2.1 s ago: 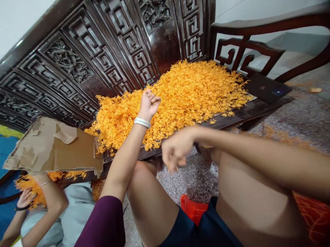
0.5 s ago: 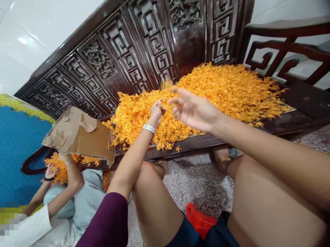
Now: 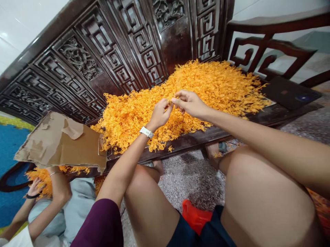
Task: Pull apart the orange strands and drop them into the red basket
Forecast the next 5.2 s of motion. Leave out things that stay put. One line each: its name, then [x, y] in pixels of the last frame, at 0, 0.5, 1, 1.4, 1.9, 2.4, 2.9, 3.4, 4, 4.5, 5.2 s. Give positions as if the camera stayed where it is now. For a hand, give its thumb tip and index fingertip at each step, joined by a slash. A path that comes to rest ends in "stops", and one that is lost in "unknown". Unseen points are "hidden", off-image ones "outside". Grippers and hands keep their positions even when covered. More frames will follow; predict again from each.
orange plastic sprig: [170, 102] [171, 106] [153, 104] [170, 106] [172, 107] [166, 91] [158, 71] [177, 81] [172, 81] [157, 77] [171, 81]
right hand: [170, 100]/[174, 99] [173, 123]/[184, 125] [175, 87]/[171, 97] [165, 104]/[173, 110] [171, 107]/[177, 105] [168, 114]/[165, 116] [179, 92]/[188, 78] [186, 94]/[191, 85] [180, 103]/[185, 104] [177, 86]/[173, 92] [160, 102]/[174, 111]

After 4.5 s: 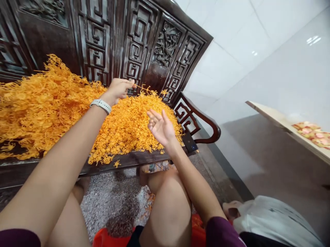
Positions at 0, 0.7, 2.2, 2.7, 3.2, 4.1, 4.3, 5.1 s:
orange plastic sprig: [141, 88] [150, 99] [154, 81] [128, 73] [134, 74] [150, 100] [148, 99] hidden
left hand: [135, 81]/[134, 86] [149, 97]/[147, 99] [146, 86]/[146, 87] [125, 78]/[125, 78] [131, 76]/[132, 74] [143, 93]/[144, 91] [145, 91]/[145, 91] unknown
right hand: [160, 109]/[152, 110] [141, 113]/[147, 127] [153, 122]/[146, 121] [155, 106]/[142, 113] [144, 106]/[138, 109] [149, 111]/[151, 114] [153, 111]/[154, 114] [123, 167]/[121, 178]

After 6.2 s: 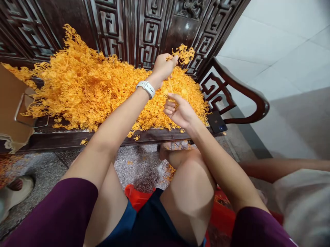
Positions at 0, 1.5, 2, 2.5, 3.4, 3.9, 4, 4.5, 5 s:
bushy orange plastic sprig: [182, 55] [170, 39] outside outside [122, 25] [157, 20] [167, 27] [161, 29] [123, 16]
left hand: [177, 56]/[175, 64] [163, 41]/[161, 51] outside/[134, 19] outside/[143, 13] [133, 28]/[122, 30] [154, 17]/[147, 31] [161, 20]/[154, 35] [156, 28]/[152, 39] [119, 13]/[121, 28]
right hand: [166, 93]/[172, 99] [149, 93]/[159, 108] [121, 164]/[138, 163] [158, 95]/[159, 97] [137, 188]/[142, 188] [161, 84]/[162, 85] [159, 85]/[162, 84] [155, 91]/[160, 93] [153, 119]/[149, 116]

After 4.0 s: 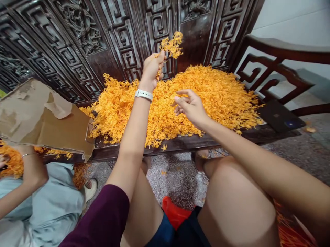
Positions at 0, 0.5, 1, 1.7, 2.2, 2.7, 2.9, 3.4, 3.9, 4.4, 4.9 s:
bushy orange plastic sprig: [171, 46] [166, 49] [136, 55] [169, 45] [143, 47] [176, 70] [182, 69] [184, 63] [165, 58] [199, 63] [176, 53]
left hand: [164, 44]/[160, 57] [162, 51]/[160, 60] [133, 54]/[136, 63] [157, 39]/[155, 55] [138, 51]/[137, 60] [167, 69]/[157, 65] [168, 64]/[161, 64] [176, 59]/[167, 65] [161, 50]/[149, 62] [193, 51]/[178, 65] [169, 45]/[152, 62]
right hand: [173, 96]/[177, 94] [169, 103]/[176, 103] [167, 132]/[164, 129] [169, 106]/[174, 114] [175, 102]/[173, 107] [176, 98]/[179, 94] [178, 98]/[187, 90] [171, 110]/[174, 111] [228, 114]/[230, 113] [208, 105]/[212, 91] [288, 169]/[284, 178]

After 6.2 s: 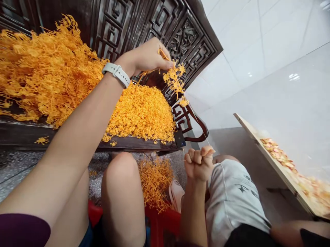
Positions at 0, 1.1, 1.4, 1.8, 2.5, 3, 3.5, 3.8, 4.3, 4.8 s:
bushy orange plastic sprig: [175, 80] [130, 57] [143, 68] [157, 84] [167, 91] [169, 94] [173, 82] [174, 74] [199, 102] [185, 74]
left hand: [172, 68]/[170, 70] [128, 49]/[123, 52] [141, 63]/[136, 64] [156, 83]/[151, 84] [165, 85]/[161, 86] [165, 88]/[160, 88] [172, 74]/[166, 76] [169, 68]/[164, 69] [197, 96]/[188, 96] [188, 67]/[177, 73]
right hand: [215, 149]/[203, 157] [179, 154]/[178, 161] [163, 168]/[163, 168] [169, 116]/[167, 114] [164, 113]/[163, 119] [186, 111]/[183, 118] [200, 117]/[197, 126] [173, 148]/[173, 150] [203, 125]/[200, 125] [164, 162]/[162, 165]

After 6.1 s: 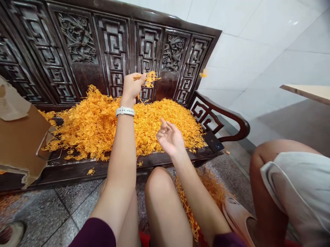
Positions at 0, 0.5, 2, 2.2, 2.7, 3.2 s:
bushy orange plastic sprig: [150, 79] [176, 99] [172, 102] [169, 104] [164, 98] [150, 93]
left hand: [149, 73]/[145, 82] [174, 97]/[169, 100] [176, 102]/[169, 104] [173, 107]/[166, 107] [167, 100]/[162, 103] [146, 90]/[145, 96]
right hand: [166, 126]/[164, 126] [166, 103]/[167, 111] [175, 102]/[174, 108] [171, 107]/[172, 109] [166, 127]/[160, 131] [173, 120]/[169, 118]

